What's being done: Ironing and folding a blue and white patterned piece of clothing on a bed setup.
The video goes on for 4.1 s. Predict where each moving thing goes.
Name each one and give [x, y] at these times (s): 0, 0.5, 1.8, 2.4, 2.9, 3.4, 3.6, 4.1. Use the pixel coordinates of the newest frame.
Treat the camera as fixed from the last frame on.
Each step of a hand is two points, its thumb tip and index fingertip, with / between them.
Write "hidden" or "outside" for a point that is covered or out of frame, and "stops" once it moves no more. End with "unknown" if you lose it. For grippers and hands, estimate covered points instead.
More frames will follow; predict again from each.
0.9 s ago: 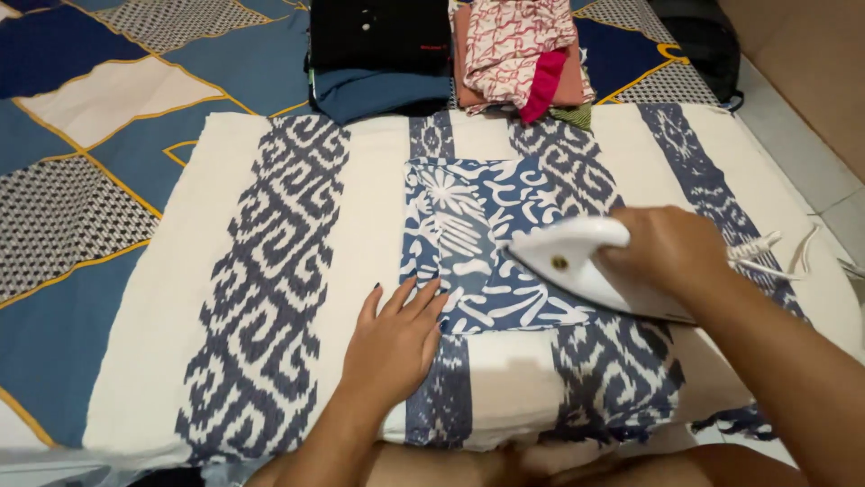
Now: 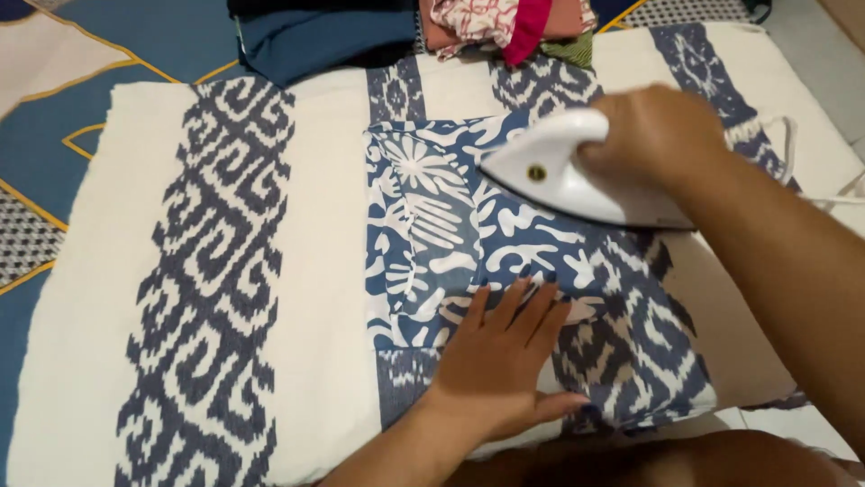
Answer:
white clothes iron: [584, 176] [519, 111] [777, 62] outside [832, 103] [820, 98] [832, 97] outside
left hand: [578, 402]/[560, 306] [572, 396]/[555, 297] [553, 379]/[551, 347] [535, 368]/[535, 351] [529, 363]/[530, 350] [536, 364]/[537, 350] [550, 365]/[551, 351] [403, 302]/[373, 277]
right hand: [587, 162]/[585, 143] [518, 94]/[516, 69] [782, 96]/[809, 87] outside [857, 106]/[854, 106] [846, 113]/[846, 93] outside [675, 257]/[669, 236]

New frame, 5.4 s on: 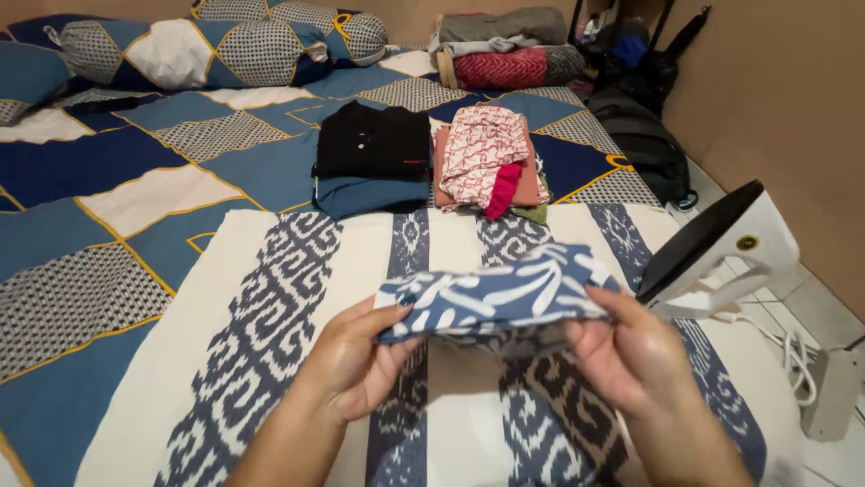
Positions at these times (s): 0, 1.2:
blue and white patterned garment: [493, 300] [484, 157]
left hand: [400, 305]/[414, 293] [439, 176]/[434, 177]
right hand: [593, 286]/[565, 275] [525, 163]/[550, 162]

